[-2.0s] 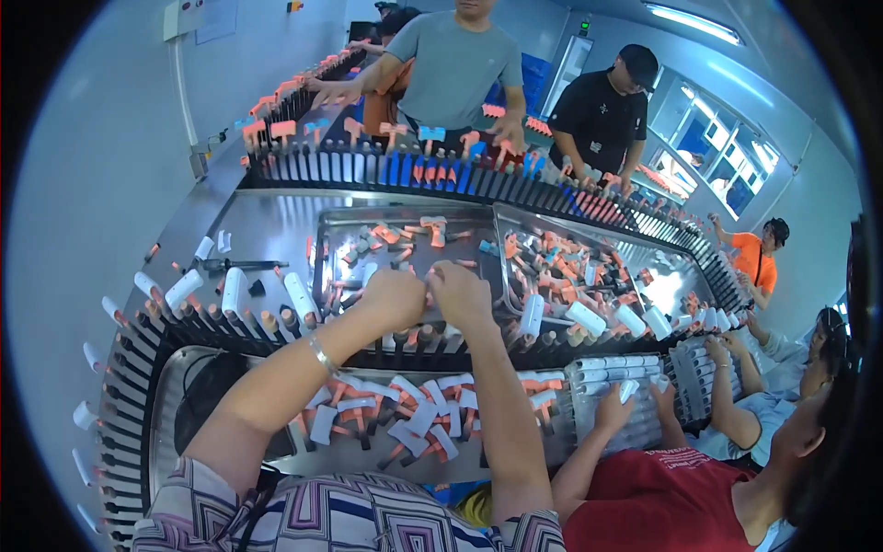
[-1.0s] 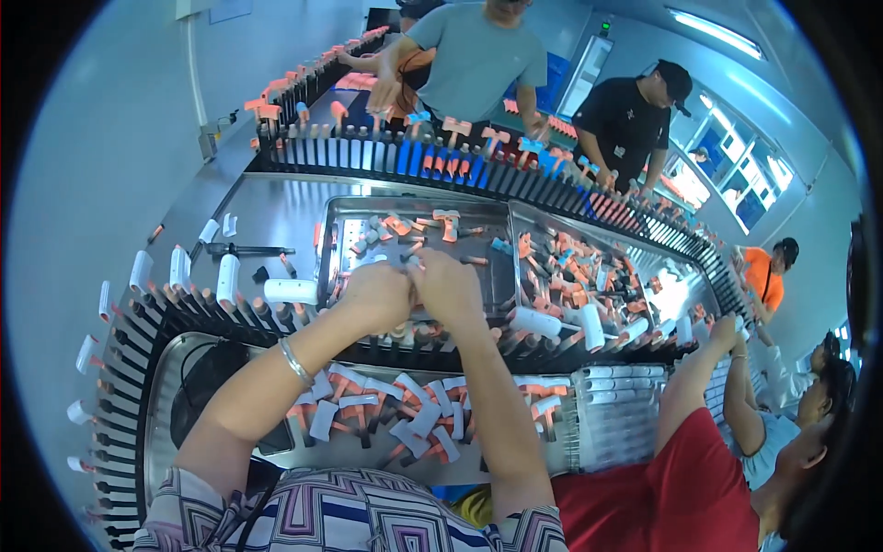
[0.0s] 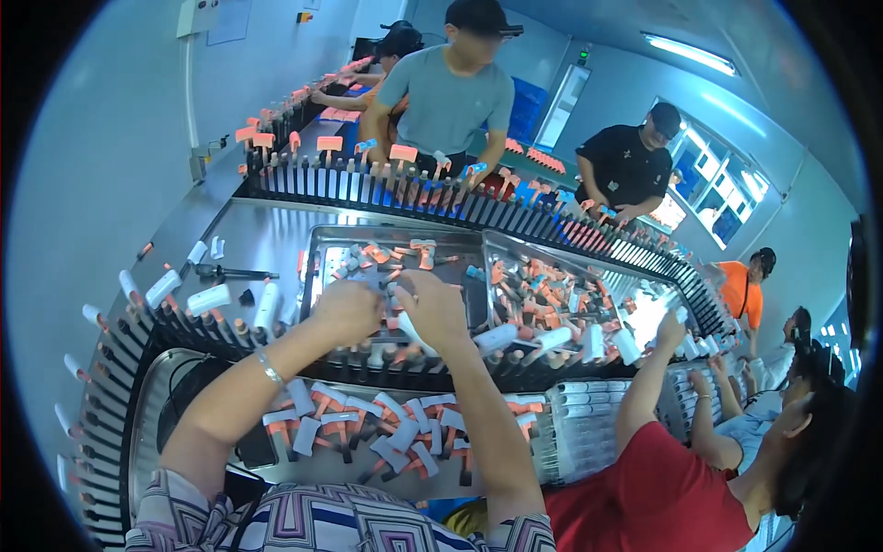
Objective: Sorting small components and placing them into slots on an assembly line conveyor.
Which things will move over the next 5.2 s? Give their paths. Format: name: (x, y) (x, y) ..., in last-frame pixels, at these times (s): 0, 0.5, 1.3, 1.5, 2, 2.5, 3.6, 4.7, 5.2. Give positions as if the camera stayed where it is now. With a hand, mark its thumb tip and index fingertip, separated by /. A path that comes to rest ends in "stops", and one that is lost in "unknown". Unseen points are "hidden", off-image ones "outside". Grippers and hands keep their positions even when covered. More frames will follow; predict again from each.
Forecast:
white plastic shell: (413, 330) (468, 345) hidden hidden hidden hidden hidden hidden hidden
left hand: (379, 313)/(368, 307) (451, 338)/(432, 330) (457, 308)/(449, 295) (423, 337)/(409, 331) (421, 287)/(422, 260) (421, 331)/(405, 328) (410, 315)/(396, 302) (502, 299)/(498, 275) (434, 326)/(410, 335)
right hand: (399, 288)/(408, 275) (455, 297)/(468, 290) (479, 265)/(488, 260) (436, 291)/(445, 285) (500, 242)/(511, 227) (433, 304)/(441, 295) (451, 285)/(459, 266) (544, 255)/(550, 241) (430, 305)/(439, 309)

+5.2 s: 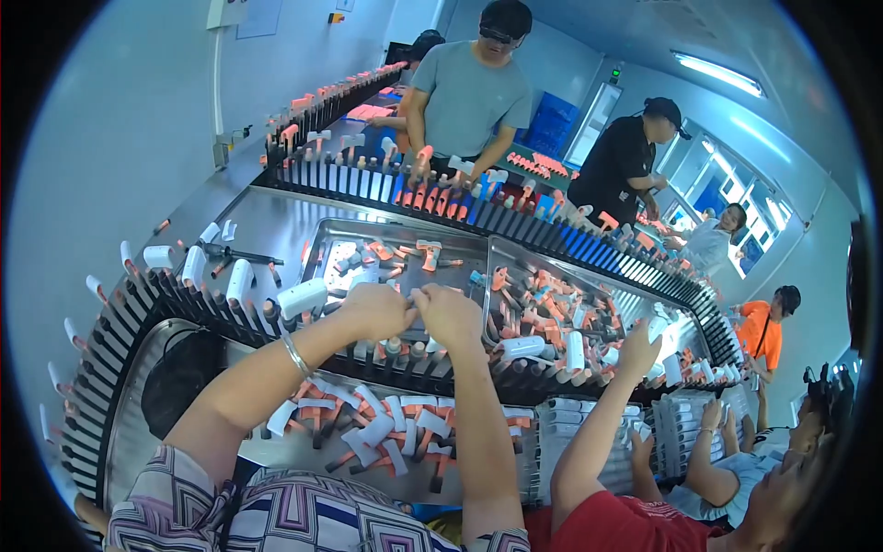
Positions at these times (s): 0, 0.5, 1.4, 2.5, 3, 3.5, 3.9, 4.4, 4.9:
left hand: (415, 315)/(393, 323) (333, 290)/(325, 291) (303, 343)/(297, 325) (309, 273)/(298, 279) (378, 293)/(375, 281) (309, 264)/(309, 250) (364, 295)/(358, 296) (344, 244)/(349, 226) (368, 289)/(355, 296)
right hand: (415, 294)/(426, 301) (371, 268)/(384, 246) (242, 360)/(240, 336) (316, 270)/(327, 261) (397, 261)/(405, 254) (317, 258)/(326, 242) (373, 281)/(384, 282) (362, 217)/(373, 197) (376, 280)/(384, 278)

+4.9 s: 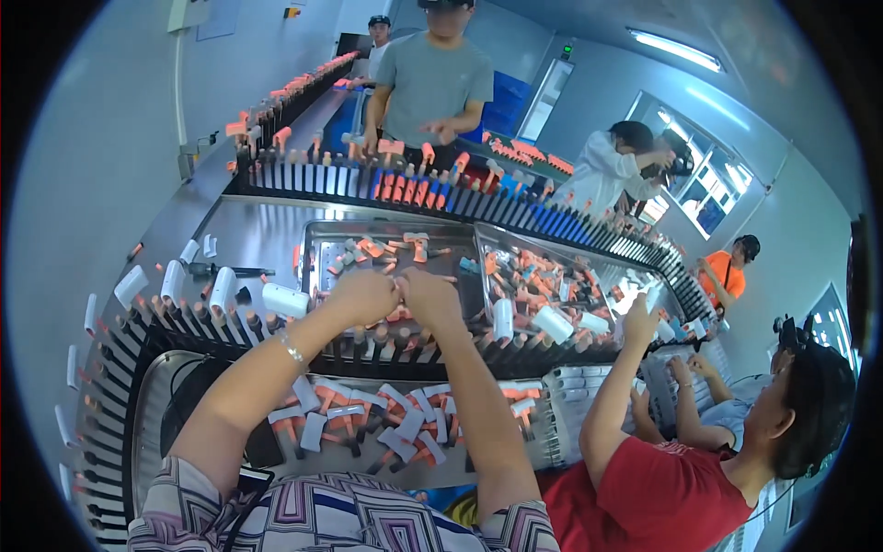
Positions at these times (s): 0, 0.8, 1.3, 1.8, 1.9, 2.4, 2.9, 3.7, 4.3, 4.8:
left hand: (398, 292)/(382, 300) (418, 315)/(399, 310) (422, 258)/(423, 238) (420, 285)/(400, 294) (408, 284)/(390, 290) (463, 300)/(451, 288) (393, 301)/(385, 291) (409, 295)/(389, 303) (443, 306)/(424, 309) (408, 274)/(399, 261)
right hand: (402, 282)/(406, 278) (415, 278)/(420, 277) (454, 226)/(464, 212) (426, 269)/(427, 269) (412, 263)/(411, 257) (471, 264)/(479, 260) (412, 273)/(419, 259) (408, 273)/(413, 267) (441, 287)/(452, 285) (466, 241)/(470, 234)

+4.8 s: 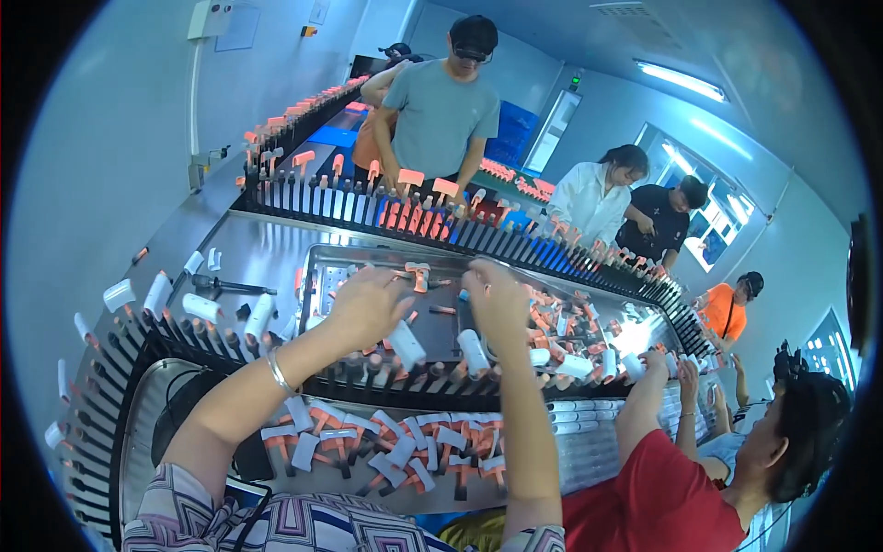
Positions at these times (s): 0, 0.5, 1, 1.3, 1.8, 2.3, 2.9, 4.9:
left hand: (413, 307)/(405, 294) (439, 341)/(423, 340) (461, 299)/(463, 283) (442, 357)/(434, 354) (433, 314)/(432, 296) (440, 339)/(429, 335) (486, 314)/(484, 296) (471, 366)/(458, 364)
right hand: (471, 279)/(476, 272) (454, 310)/(462, 314) (510, 273)/(524, 264) (458, 321)/(464, 320) (471, 285)/(480, 272) (452, 312)/(463, 312) (516, 276)/(524, 272) (477, 329)/(484, 324)

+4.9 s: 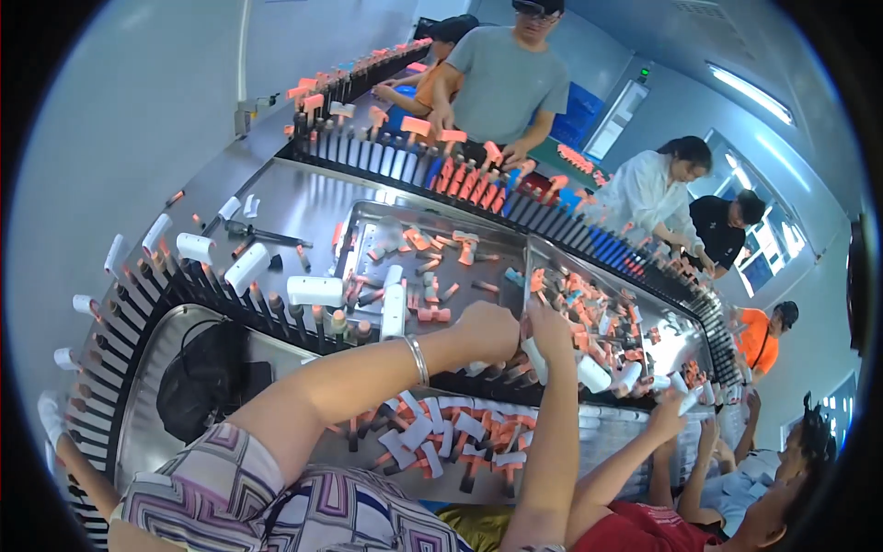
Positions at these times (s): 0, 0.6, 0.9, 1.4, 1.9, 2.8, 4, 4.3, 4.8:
left hand: (506, 350)/(492, 345) (448, 295)/(440, 286) (509, 339)/(498, 332) (436, 307)/(414, 307) (496, 333)/(481, 324) (507, 312)/(489, 306) (461, 309)/(433, 314) (452, 291)/(439, 273) (472, 331)/(457, 327)
right hand: (518, 310)/(526, 306) (515, 259)/(529, 245) (524, 306)/(535, 303) (463, 289)/(474, 272) (513, 299)/(523, 291) (511, 297)/(515, 297) (469, 292)/(477, 285) (503, 272)/(513, 253) (498, 301)/(499, 304)

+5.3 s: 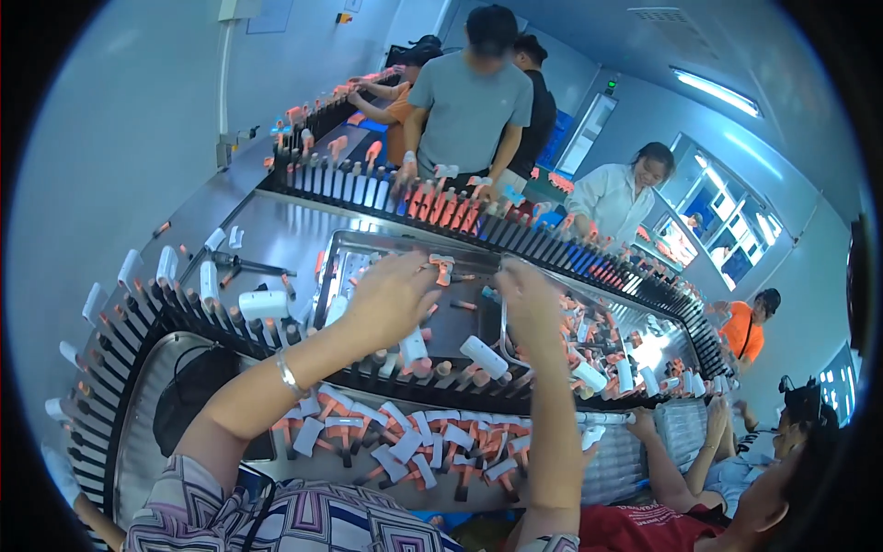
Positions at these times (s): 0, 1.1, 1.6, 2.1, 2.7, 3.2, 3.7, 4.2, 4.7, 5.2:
left hand: (438, 300)/(434, 282) (467, 296)/(464, 282) (422, 325)/(414, 316) (495, 311)/(484, 311) (411, 308)/(405, 301) (456, 344)/(445, 340) (430, 303)/(424, 290) (453, 338)/(431, 335) (472, 299)/(473, 275) (445, 329)/(429, 325)
right hand: (503, 281)/(510, 269) (521, 279)/(529, 266) (443, 305)/(444, 296) (515, 286)/(521, 279) (431, 309)/(436, 292) (471, 327)/(474, 326) (458, 295)/(467, 275) (460, 319)/(467, 311) (499, 277)/(506, 257) (446, 309)/(451, 306)

